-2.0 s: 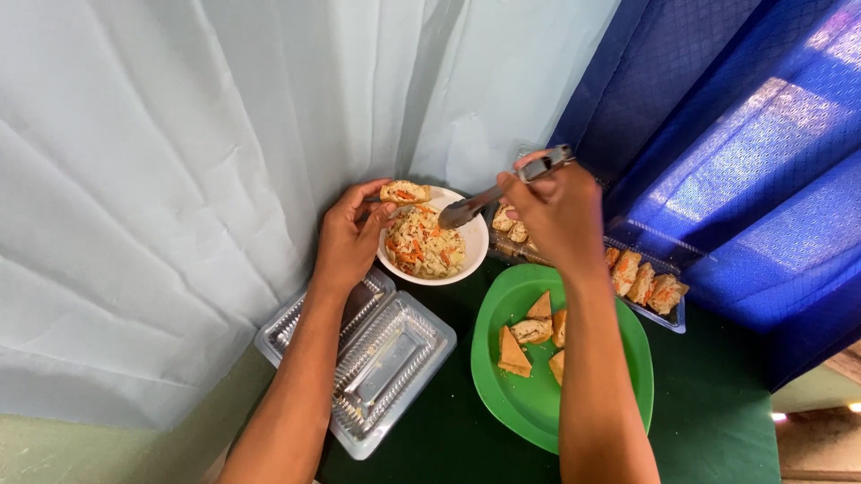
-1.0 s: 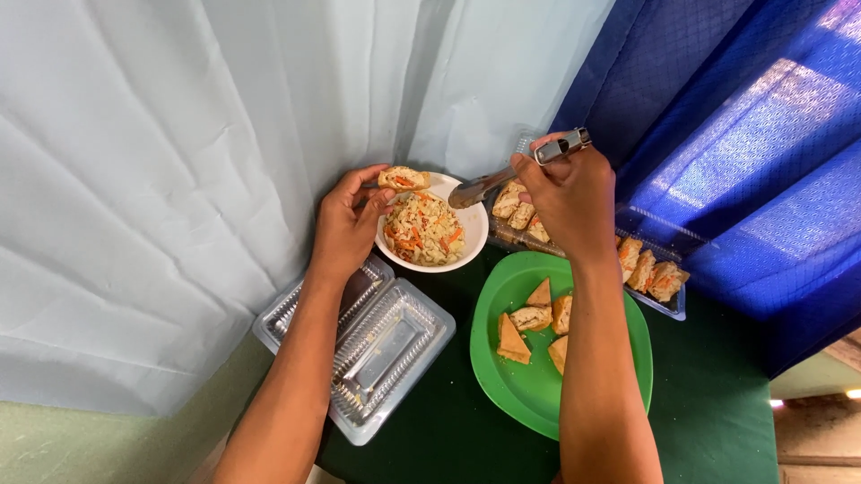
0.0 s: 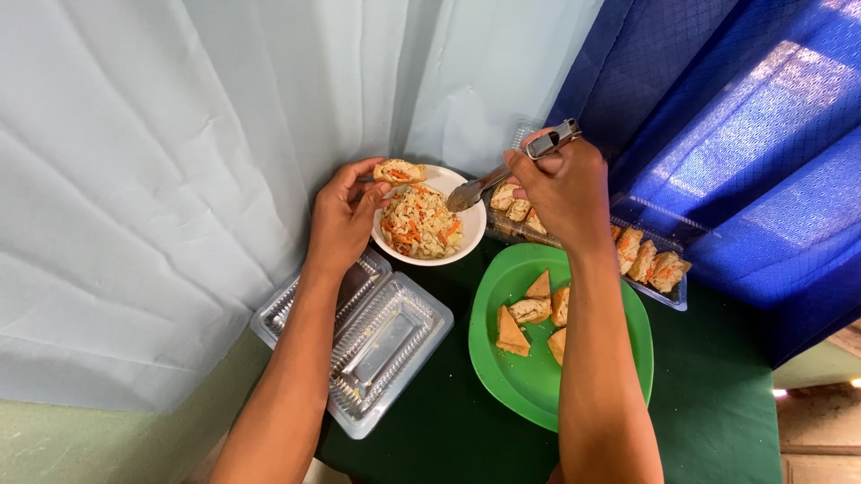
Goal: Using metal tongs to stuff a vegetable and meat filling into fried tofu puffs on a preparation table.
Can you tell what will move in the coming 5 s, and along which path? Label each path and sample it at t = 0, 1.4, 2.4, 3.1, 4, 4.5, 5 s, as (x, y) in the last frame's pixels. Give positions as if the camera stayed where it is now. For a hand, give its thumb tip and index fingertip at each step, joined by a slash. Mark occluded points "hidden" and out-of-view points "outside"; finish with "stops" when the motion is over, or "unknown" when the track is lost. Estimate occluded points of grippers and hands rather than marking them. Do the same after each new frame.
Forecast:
metal tongs: (507, 171) (501, 161) (505, 164) (465, 178) (479, 178) (502, 179) (462, 171)
right hand: (507, 160)/(520, 154) (508, 155)/(524, 145) (510, 155)/(526, 144) (460, 182)/(472, 166) (469, 184)/(477, 164) (488, 179)/(498, 170) (457, 168)/(474, 151)

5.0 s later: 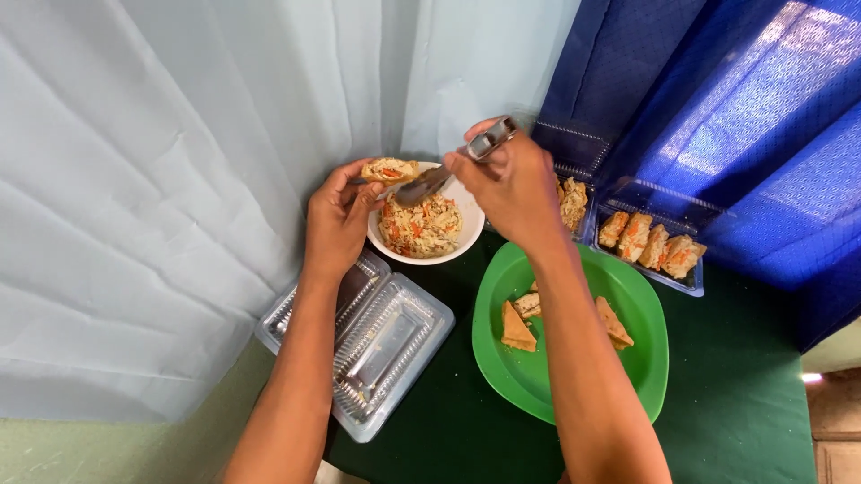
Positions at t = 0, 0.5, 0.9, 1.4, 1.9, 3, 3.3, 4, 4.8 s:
metal tongs: (451, 165) (496, 150) (454, 176) (488, 156) (472, 161) (483, 155) (463, 158) (489, 133) (474, 159)
right hand: (445, 163)/(462, 144) (499, 142)/(517, 129) (455, 172)/(466, 157) (490, 153)/(505, 137) (470, 157)/(486, 136) (483, 151)/(501, 131) (469, 147)/(488, 140) (503, 120)/(522, 109) (477, 144)/(501, 139)

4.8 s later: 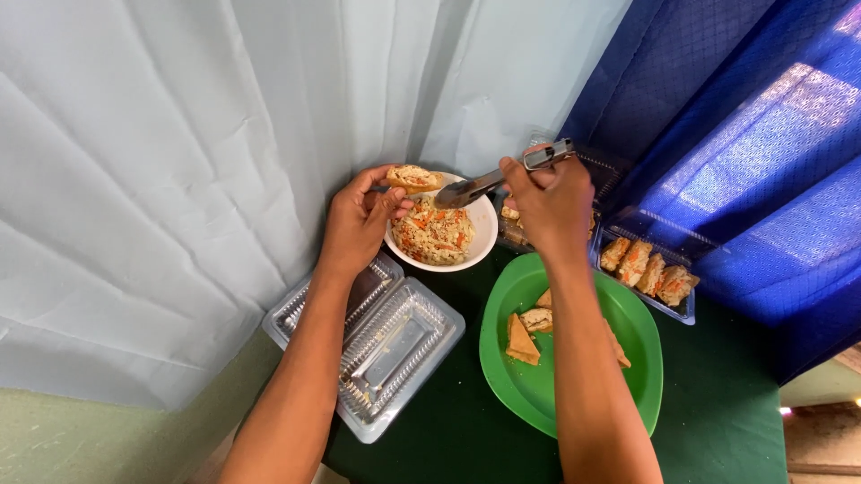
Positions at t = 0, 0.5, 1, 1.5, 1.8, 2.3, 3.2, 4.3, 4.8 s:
metal tongs: (499, 175) (529, 169) (512, 159) (521, 155) (507, 160) (534, 168) (488, 193) (546, 133) (563, 143)
right hand: (505, 161)/(526, 158) (535, 155)/(548, 152) (518, 153)/(538, 138) (532, 153)/(554, 135) (510, 157)/(531, 140) (546, 156)/(563, 150) (483, 187)/(498, 173) (553, 109)/(566, 113) (571, 125)/(590, 120)

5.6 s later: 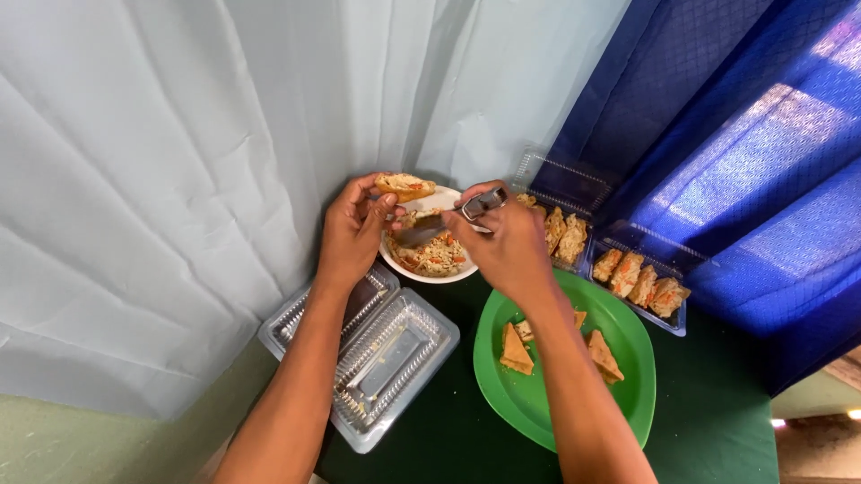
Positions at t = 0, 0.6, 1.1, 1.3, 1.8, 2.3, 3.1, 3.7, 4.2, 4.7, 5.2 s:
metal tongs: (448, 219) (477, 207) (473, 208) (484, 213) (472, 219) (480, 208) (509, 201) (523, 192) (509, 190) (503, 193) (517, 185)
stuffed fried tofu puff: (405, 187) (405, 186) (405, 187) (406, 188) (405, 189) (405, 188) (404, 189) (406, 192) (409, 200) stops
left hand: (391, 193)/(390, 176) (393, 193)/(391, 176) (394, 194)/(391, 177) (393, 193)/(392, 178) (394, 194)/(391, 179) (394, 195)/(391, 179) (392, 196)/(390, 178) (391, 198)/(390, 179) (399, 207)/(399, 184) (406, 210)/(403, 184) (409, 214)/(406, 185)
right hand: (442, 219)/(459, 203) (487, 205)/(504, 192) (464, 209)/(483, 194) (483, 210)/(498, 195) (473, 215)/(488, 204) (496, 200)/(511, 194) (516, 190)/(530, 183) (533, 182)/(546, 177) (520, 186)/(537, 173) (513, 187)/(532, 174) (534, 180)/(550, 168)

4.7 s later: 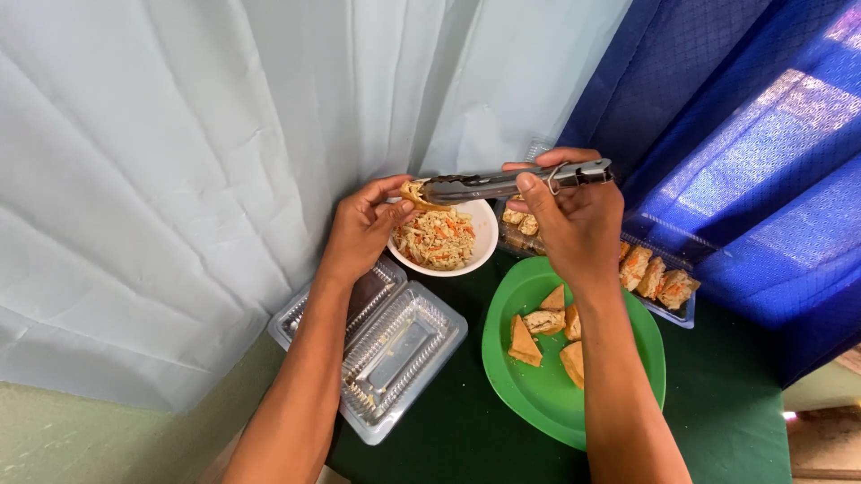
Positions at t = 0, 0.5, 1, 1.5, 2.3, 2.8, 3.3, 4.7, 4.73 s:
metal tongs: (511, 183) (525, 174) (517, 178) (497, 205) (477, 207) (505, 195) (521, 192) (525, 175) (526, 176)
left hand: (413, 202)/(410, 177) (416, 206)/(413, 178) (413, 203)/(410, 180) (410, 194)/(405, 173) (402, 189)/(398, 171) (408, 192)/(397, 173) (404, 197)/(400, 179) (415, 205)/(413, 182) (415, 205)/(413, 182)
right hand: (521, 177)/(540, 164) (542, 169)/(558, 157) (527, 171)/(544, 160) (494, 195)/(519, 187) (481, 206)/(498, 191) (514, 188)/(529, 174) (523, 187)/(535, 174) (537, 175)/(556, 158) (540, 175)/(559, 156)

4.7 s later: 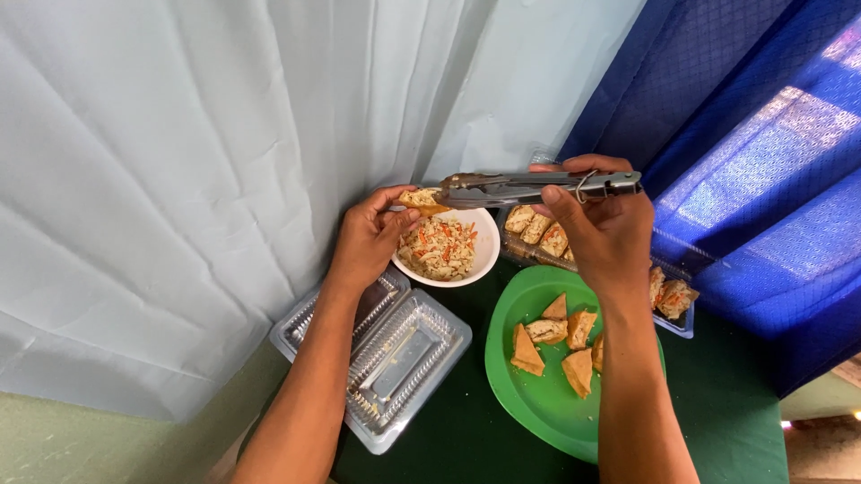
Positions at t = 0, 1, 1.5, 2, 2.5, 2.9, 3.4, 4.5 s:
metal tongs: (534, 187) (529, 186) (541, 180) (516, 202) (530, 190) (539, 182) (524, 185) (520, 193)
left hand: (420, 213)/(418, 190) (420, 216)/(418, 191) (419, 214)/(417, 193) (412, 207)/(411, 186) (416, 213)/(419, 192) (418, 212)/(419, 191) (424, 212)/(424, 190) (408, 201)/(403, 178)
right hand: (548, 187)/(567, 168) (552, 177)/(565, 165) (560, 168)/(575, 161) (526, 192)/(537, 185) (545, 185)/(560, 171) (561, 178)/(573, 165) (544, 179)/(559, 165) (529, 183)/(542, 179)

